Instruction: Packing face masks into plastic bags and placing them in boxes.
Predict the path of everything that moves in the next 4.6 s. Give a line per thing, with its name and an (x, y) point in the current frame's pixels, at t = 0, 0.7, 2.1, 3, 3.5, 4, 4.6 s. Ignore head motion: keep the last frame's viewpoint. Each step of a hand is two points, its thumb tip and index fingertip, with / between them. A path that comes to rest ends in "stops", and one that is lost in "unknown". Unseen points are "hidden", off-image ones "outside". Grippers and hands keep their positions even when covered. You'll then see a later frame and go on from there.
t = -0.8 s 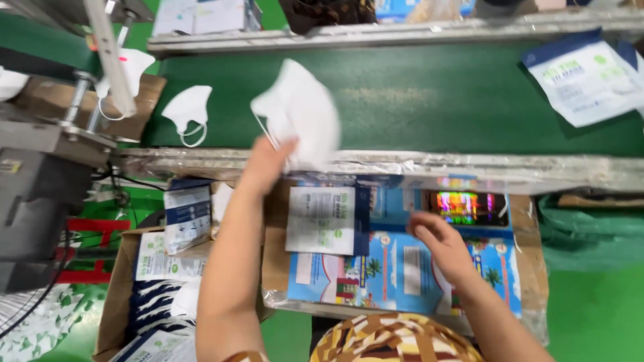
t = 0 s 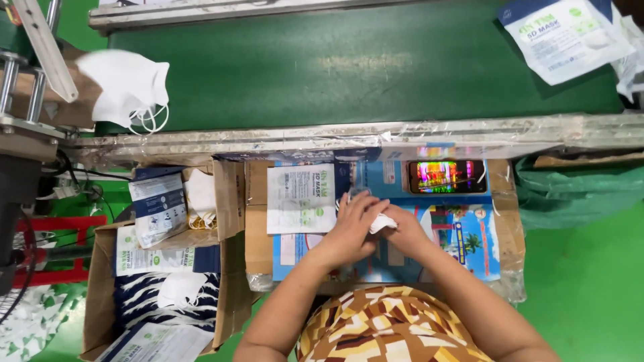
stack of white face masks: (381, 222) (385, 203) (386, 213) hidden hidden hidden hidden
white and navy plastic mask bag: (306, 199) (302, 198) (335, 203) (359, 257) (359, 258) (367, 224) (634, 56)
white and navy plastic mask bag: hidden hidden (315, 197) (315, 197) (315, 197) (315, 197) (293, 194)
left hand: (372, 241)/(385, 203) (343, 204)/(336, 190) (366, 221)/(365, 217) (366, 228)/(362, 226) (367, 231)/(364, 227) (337, 210)/(337, 201) (324, 215)/(324, 191)
right hand: (378, 232)/(373, 215) (401, 216)/(389, 194) (376, 228)/(372, 222) (374, 231)/(372, 227) (372, 232)/(369, 224) (406, 220)/(403, 213) (375, 224)/(373, 219)

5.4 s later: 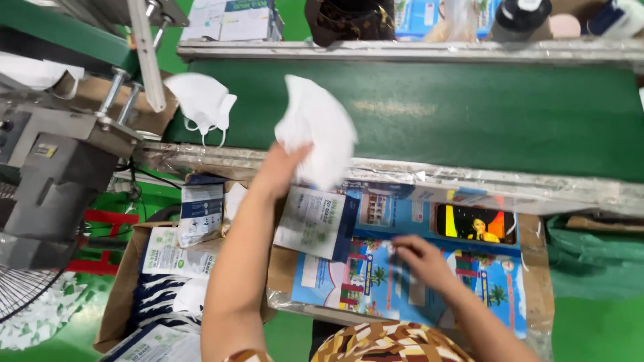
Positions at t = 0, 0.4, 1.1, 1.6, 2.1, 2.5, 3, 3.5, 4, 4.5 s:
stack of white face masks: (317, 131) (389, 232) (405, 260) (419, 240) (383, 250) (386, 257) (411, 249) (385, 270) hidden hidden
white and navy plastic mask bag: (315, 223) (315, 223) (315, 223) (312, 222) (330, 237) (342, 226) (357, 241) (375, 277) (376, 284) (396, 252)
left hand: (308, 147)/(310, 141) (363, 248)/(351, 202) (384, 272)/(400, 238) (345, 234)/(342, 221) (369, 253)/(367, 245) (375, 258)/(368, 251) (386, 258)/(379, 258) (378, 250)/(379, 247) (382, 258)/(377, 250) (374, 245)/(377, 243)
right hand: (400, 253)/(395, 244) (408, 249)/(410, 235) (390, 270)/(393, 253) (421, 259)/(419, 240) (387, 258)/(396, 237) (392, 265)/(394, 237) (399, 254)/(400, 250) (386, 286)/(383, 274) (390, 272)/(390, 256) (435, 263)/(425, 249)

